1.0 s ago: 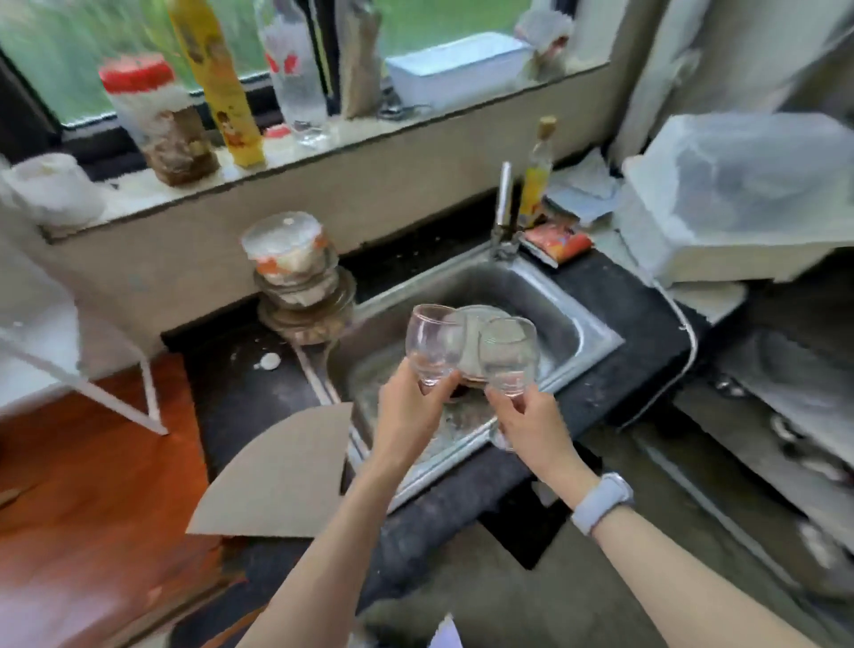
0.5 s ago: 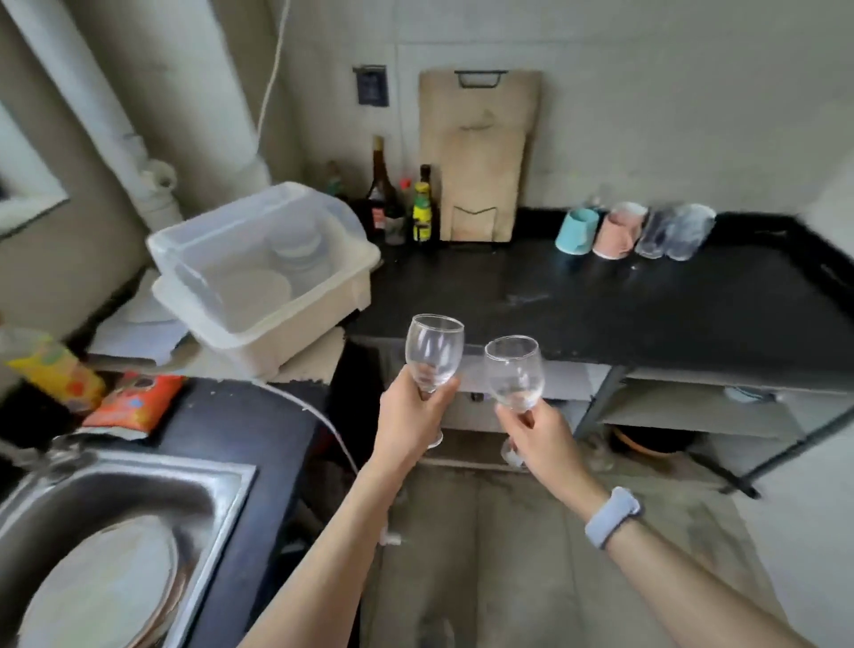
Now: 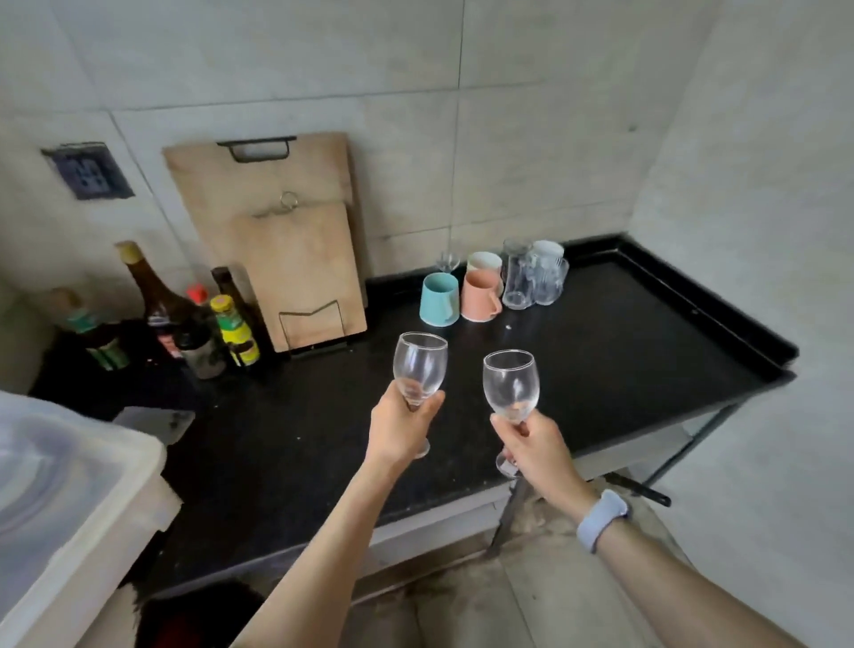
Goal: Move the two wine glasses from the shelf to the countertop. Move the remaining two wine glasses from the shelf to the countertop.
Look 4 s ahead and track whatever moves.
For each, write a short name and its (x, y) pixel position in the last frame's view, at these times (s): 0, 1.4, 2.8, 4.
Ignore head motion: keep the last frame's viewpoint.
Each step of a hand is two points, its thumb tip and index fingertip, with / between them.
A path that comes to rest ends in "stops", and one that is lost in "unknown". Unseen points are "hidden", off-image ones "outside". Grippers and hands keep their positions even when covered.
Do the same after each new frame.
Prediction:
clear wine glass: (419, 378) (470, 284) hidden hidden
clear wine glass: (511, 395) (497, 288) hidden hidden
left hand: (438, 391)/(425, 389) (469, 325)/(462, 323) unknown
right hand: (493, 417)/(501, 438) (489, 327)/(489, 325) unknown

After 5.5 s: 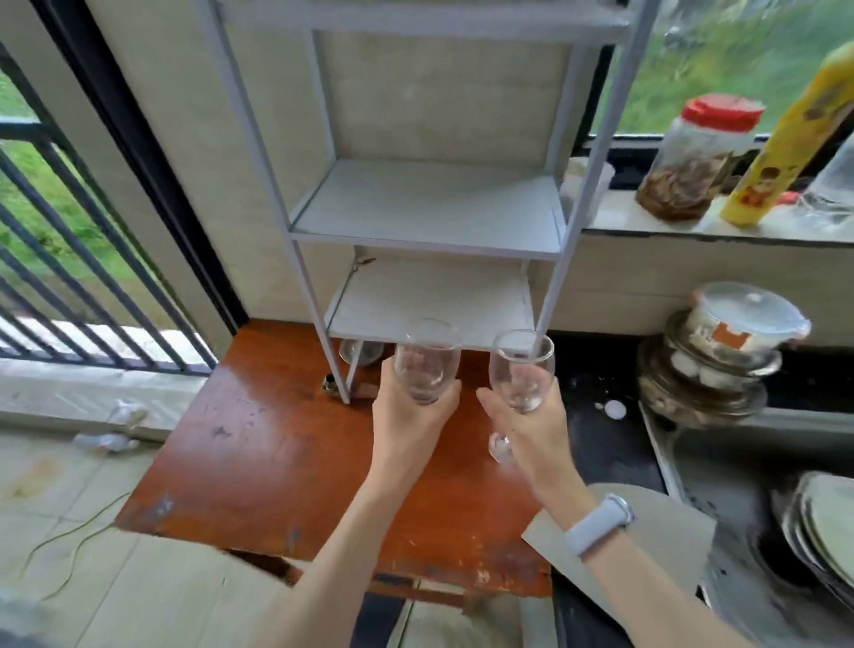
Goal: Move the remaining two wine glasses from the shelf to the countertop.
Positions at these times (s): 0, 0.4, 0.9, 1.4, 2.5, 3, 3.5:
clear wine glass: (426, 371) (800, 581) hidden hidden hidden hidden hidden
clear wine glass: (519, 382) outside hidden hidden hidden hidden hidden
left hand: (458, 380)/(432, 356) (777, 583)/(745, 541) unknown
right hand: (476, 390)/(509, 369) (797, 615)/outside unknown

